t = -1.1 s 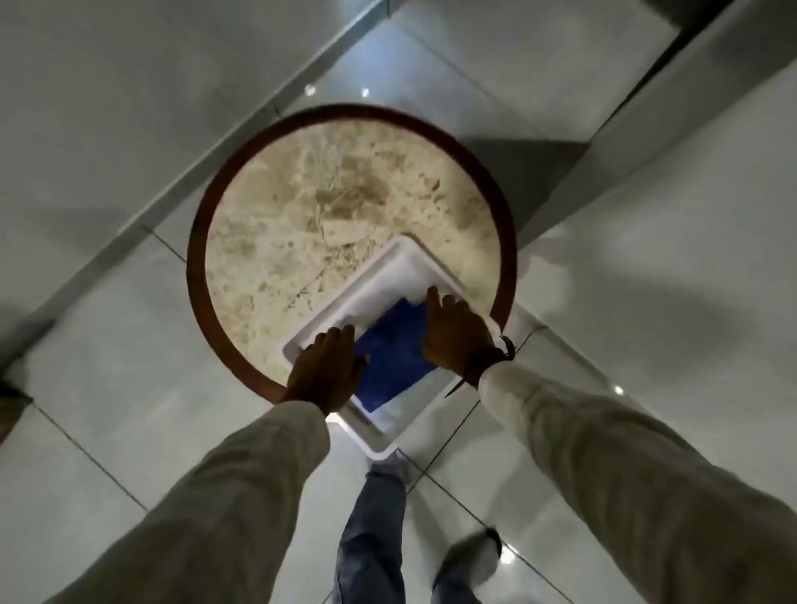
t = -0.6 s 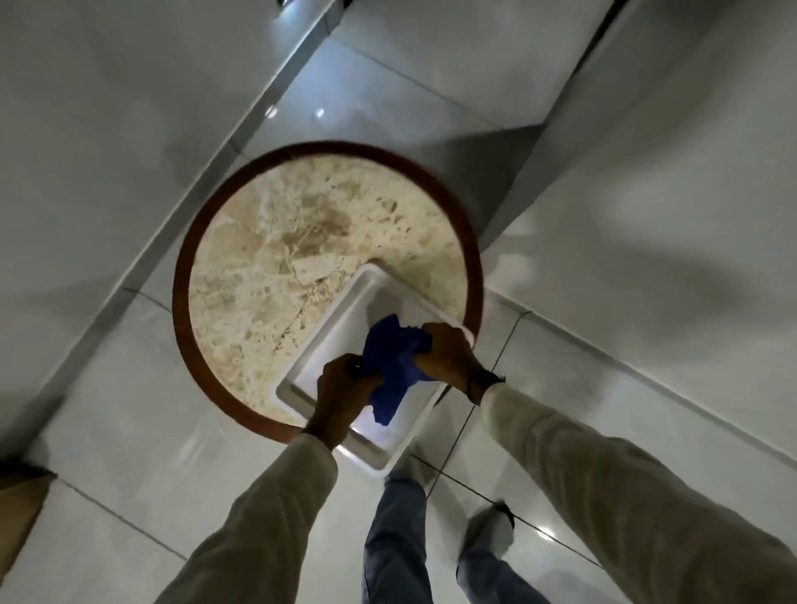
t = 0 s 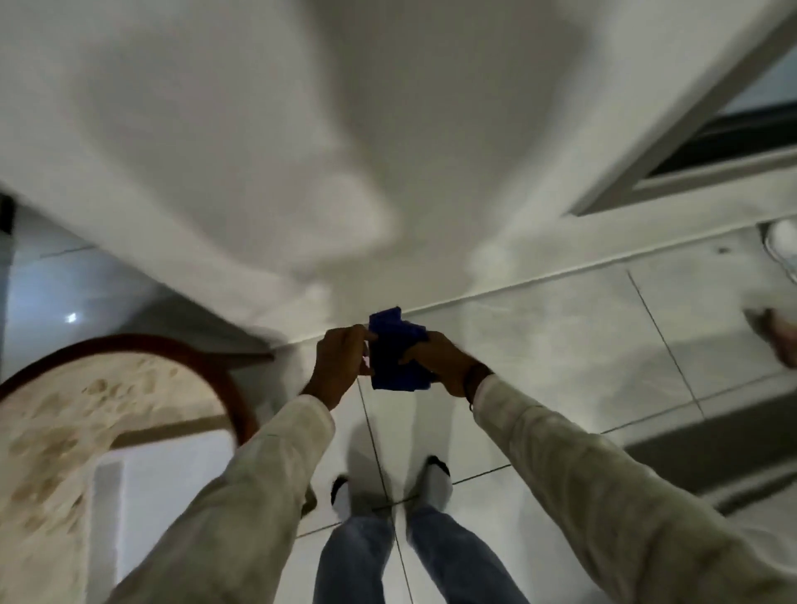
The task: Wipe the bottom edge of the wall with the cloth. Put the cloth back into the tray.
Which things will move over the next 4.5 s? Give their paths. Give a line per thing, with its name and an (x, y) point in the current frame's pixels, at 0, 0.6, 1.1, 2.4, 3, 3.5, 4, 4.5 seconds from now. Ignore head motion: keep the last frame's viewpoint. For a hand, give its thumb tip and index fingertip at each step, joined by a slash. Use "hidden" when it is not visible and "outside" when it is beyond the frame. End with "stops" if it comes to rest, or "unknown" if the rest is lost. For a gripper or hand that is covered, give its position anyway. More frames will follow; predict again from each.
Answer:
blue cloth: (397, 351) (422, 334) (373, 331) (393, 323) (369, 339) (404, 322) (212, 426) (163, 545)
left hand: (363, 335)/(376, 343) (401, 309)/(419, 291) (399, 299)/(418, 289) unknown
right hand: (404, 363)/(398, 347) (420, 341)/(428, 332) (367, 335)/(369, 328) (394, 321)/(397, 320) (372, 341)/(373, 337) (405, 346)/(400, 323) (244, 394)/(235, 392) (175, 494)/(169, 492)

